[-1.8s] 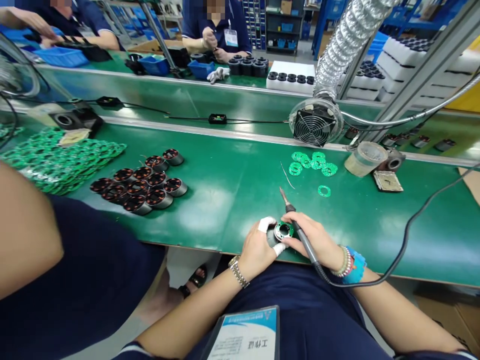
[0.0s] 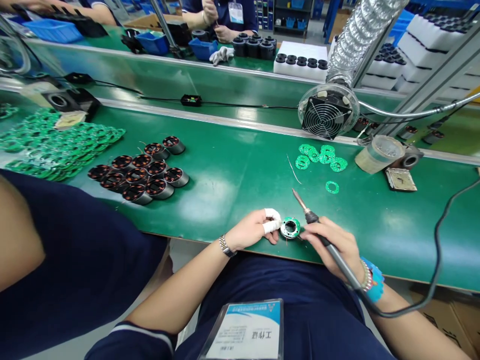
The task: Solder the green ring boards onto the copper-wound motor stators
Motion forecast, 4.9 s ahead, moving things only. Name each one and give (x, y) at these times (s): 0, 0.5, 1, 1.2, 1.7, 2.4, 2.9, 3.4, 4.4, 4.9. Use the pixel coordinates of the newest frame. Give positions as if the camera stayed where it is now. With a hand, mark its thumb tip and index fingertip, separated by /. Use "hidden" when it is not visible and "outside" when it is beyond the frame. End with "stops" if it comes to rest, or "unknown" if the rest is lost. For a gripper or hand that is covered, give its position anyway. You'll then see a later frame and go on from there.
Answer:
soldering iron: (331, 249) (341, 243) (313, 230) (316, 233) (308, 241) (349, 250) (348, 250) (319, 237) (308, 254) (348, 264)
left hand: (287, 225)/(280, 228) (285, 224)/(280, 228) (282, 224)/(280, 226) (282, 242)/(285, 239) (292, 234)/(285, 233) (288, 232)/(285, 234) (287, 232)/(284, 234) (286, 244)/(290, 238) (293, 242)/(286, 240) (289, 235)/(285, 236)
right hand: (308, 237)/(300, 227) (318, 236)/(310, 233) (296, 235)/(289, 219) (295, 236)/(294, 218) (294, 233)/(286, 229) (323, 244)/(314, 239) (324, 245)/(315, 238) (299, 235)/(292, 220) (295, 240)/(284, 238) (321, 251)/(312, 239)

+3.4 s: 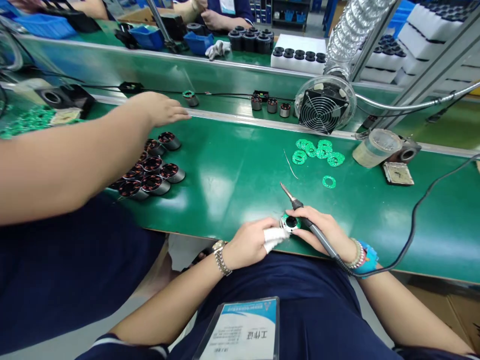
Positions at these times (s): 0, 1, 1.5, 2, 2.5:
soldering iron: (314, 230) (303, 247) (341, 255) (344, 258) (387, 219)
right hand: (295, 229)/(288, 214) (290, 234)/(280, 231) (315, 243)/(307, 231) (318, 249)/(306, 242) (362, 205)/(358, 195)

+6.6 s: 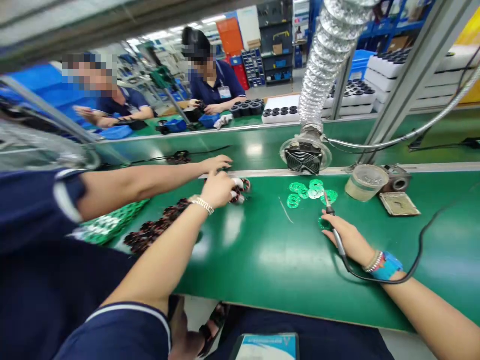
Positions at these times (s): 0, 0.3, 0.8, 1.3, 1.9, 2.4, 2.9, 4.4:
soldering iron: (337, 236) (325, 261) (318, 297) (312, 305) (307, 294) (315, 301) (356, 315) (352, 319)
green ring board: (325, 224) (313, 251) (304, 278) (300, 281) (297, 284) (300, 287) (305, 282) (305, 282)
copper-wound motor stator: (234, 195) (214, 237) (253, 276) (267, 286) (276, 293) (278, 296) (278, 284) (281, 284)
copper-wound motor stator: (235, 185) (214, 224) stops
copper-wound motor stator: (245, 186) (228, 223) stops
left hand: (232, 201)/(238, 197) (213, 234)/(219, 222) (247, 282)/(253, 275) (274, 305)/(266, 275) (279, 312)/(277, 282) (288, 318)/(277, 276) (286, 300)/(284, 272) (287, 299)/(285, 272)
right hand: (327, 231)/(321, 219) (320, 261)/(308, 251) (310, 288)/(295, 277) (296, 293)/(286, 282) (292, 286)/(286, 274) (300, 290)/(294, 278) (332, 299)/(325, 287) (330, 306)/(321, 300)

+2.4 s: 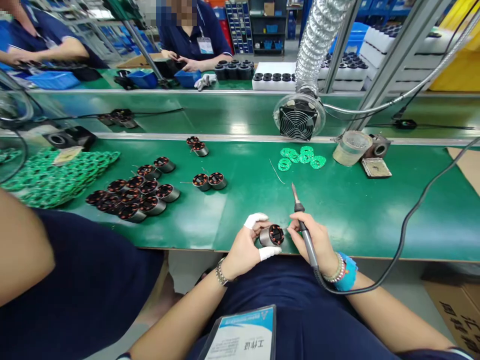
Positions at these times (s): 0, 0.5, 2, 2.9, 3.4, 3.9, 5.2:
soldering iron: (306, 235) (340, 241) (337, 244) (337, 242) (328, 239) (304, 232) (292, 221)
green ring board: (292, 229) (296, 227) (296, 227) (296, 227) (296, 227) (277, 229) (272, 224)
copper-wound motor stator: (272, 236) (272, 228) (274, 229) (273, 230) (276, 229) (269, 230) (265, 227)
left hand: (281, 251)/(271, 221) (279, 241)/(277, 219) (280, 240)/(277, 220) (280, 241)/(278, 221) (283, 242)/(275, 221) (267, 239)/(262, 220) (261, 228)/(259, 229)
right hand: (293, 230)/(288, 219) (320, 233)/(315, 224) (318, 239)/(311, 235) (320, 234)/(313, 229) (306, 229)/(303, 222) (279, 237)/(276, 220) (268, 235)/(267, 214)

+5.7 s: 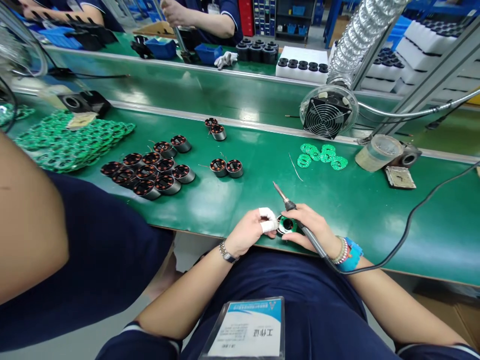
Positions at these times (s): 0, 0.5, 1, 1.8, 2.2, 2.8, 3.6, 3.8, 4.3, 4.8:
soldering iron: (306, 231) (319, 230) (312, 227) (306, 234) (309, 239) (342, 241) (311, 226) (312, 229) (309, 245) (303, 247)
green ring board: (287, 224) (291, 224) (287, 223) (284, 225) (286, 225) (289, 223) (289, 224) (291, 225) (291, 236) (287, 231)
left hand: (282, 226)/(278, 225) (280, 229)/(277, 226) (278, 226)/(276, 226) (281, 225)/(279, 226) (285, 225)/(282, 227) (282, 226)/(281, 229) (281, 224)/(278, 226) (280, 236)/(283, 232) (293, 238)/(286, 236) (289, 233)/(285, 233)
right hand: (284, 237)/(282, 217) (295, 235)/(294, 213) (289, 235)/(287, 215) (289, 228)/(280, 223) (292, 231)/(284, 225) (317, 236)/(309, 230) (294, 233)/(283, 217) (292, 236)/(287, 218) (295, 235)/(284, 231) (292, 234)/(284, 227)

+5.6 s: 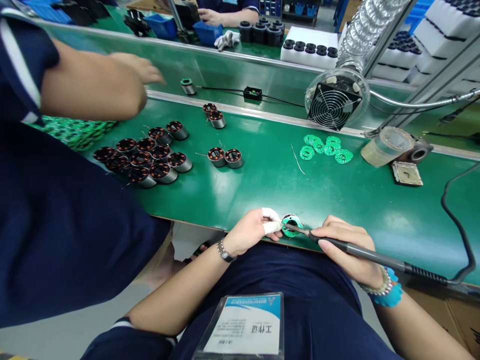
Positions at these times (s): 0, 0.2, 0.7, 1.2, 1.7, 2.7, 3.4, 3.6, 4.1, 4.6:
soldering iron: (347, 247) (347, 247) (347, 243) (313, 234) (306, 234) (343, 246) (385, 222) (426, 183) (352, 165) (334, 182)
green ring board: (291, 226) (291, 226) (292, 225) (292, 221) (291, 221) (290, 221) (290, 221) (292, 222) (287, 111) (285, 96)
copper-wound motor stator: (291, 227) (291, 227) (291, 227) (291, 223) (287, 224) (290, 223) (289, 223) (291, 224) (286, 114) (284, 98)
green ring board: (343, 156) (343, 156) (343, 156) (343, 156) (343, 156) (343, 156) (343, 156) (343, 156) (346, 155) (326, 171)
left hand: (285, 228)/(281, 228) (284, 228)/(281, 228) (284, 228)/(281, 227) (283, 237)/(283, 234) (288, 225)/(283, 226) (283, 221)/(278, 223) (284, 219)/(279, 225) (291, 229)/(284, 211) (293, 123)/(286, 102) (289, 105)/(283, 85)
right hand: (321, 241)/(309, 236) (321, 241)/(310, 237) (317, 237)/(307, 227) (294, 233)/(292, 214) (290, 225)/(283, 217) (318, 239)/(307, 231) (359, 207)/(354, 198) (407, 167)/(409, 158) (340, 162)/(348, 149) (324, 182)/(324, 169)

